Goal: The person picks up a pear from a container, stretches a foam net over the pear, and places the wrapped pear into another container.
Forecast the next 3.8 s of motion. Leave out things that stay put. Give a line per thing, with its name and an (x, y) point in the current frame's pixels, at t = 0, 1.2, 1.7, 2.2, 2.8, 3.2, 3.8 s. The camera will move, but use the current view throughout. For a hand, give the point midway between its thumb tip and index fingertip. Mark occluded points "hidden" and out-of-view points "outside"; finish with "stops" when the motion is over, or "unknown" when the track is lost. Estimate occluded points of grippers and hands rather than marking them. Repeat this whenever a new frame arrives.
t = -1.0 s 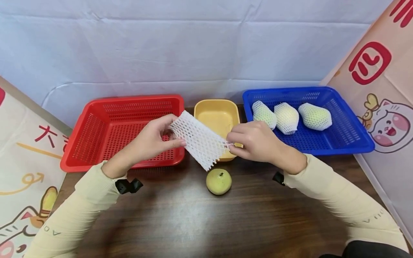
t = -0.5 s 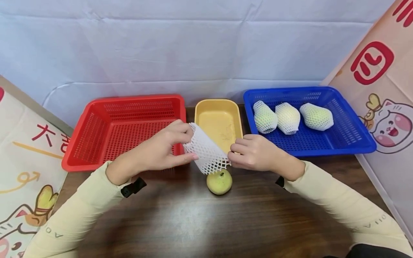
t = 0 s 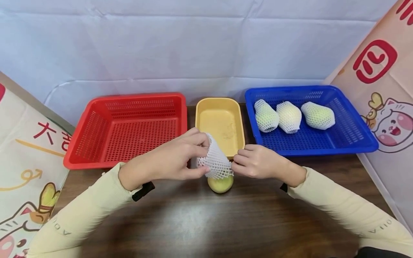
white foam net sleeve: (214, 158) (220, 163) (221, 165) (222, 169) stops
left hand: (206, 167) (220, 169) (220, 172) (221, 177) (229, 174) (231, 161) (229, 178)
right hand: (238, 164) (237, 169) (237, 169) (238, 173) stops

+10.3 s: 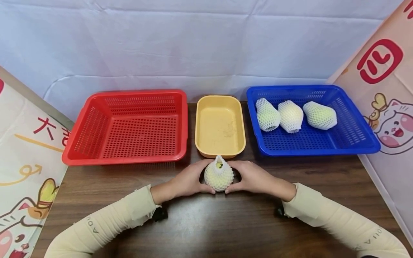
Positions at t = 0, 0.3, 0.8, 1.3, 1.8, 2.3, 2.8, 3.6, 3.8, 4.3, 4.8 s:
yellow-green pear: (219, 176) (219, 169) (221, 168) (222, 169) (223, 169) (224, 168) (233, 158) (265, 132) (270, 129) (281, 121) (291, 133)
white foam net sleeve: (219, 175) (219, 168) (221, 167) (222, 167) (223, 168) (224, 166) (233, 156) (262, 131) (267, 129) (279, 121) (289, 133)
left hand: (221, 176) (220, 171) (221, 170) (222, 170) (223, 172) (221, 166) (199, 149) (185, 158) stops
right hand: (227, 178) (227, 173) (228, 168) (228, 168) (229, 167) (230, 166) (239, 155) (267, 132) (272, 129) (284, 121) (293, 132)

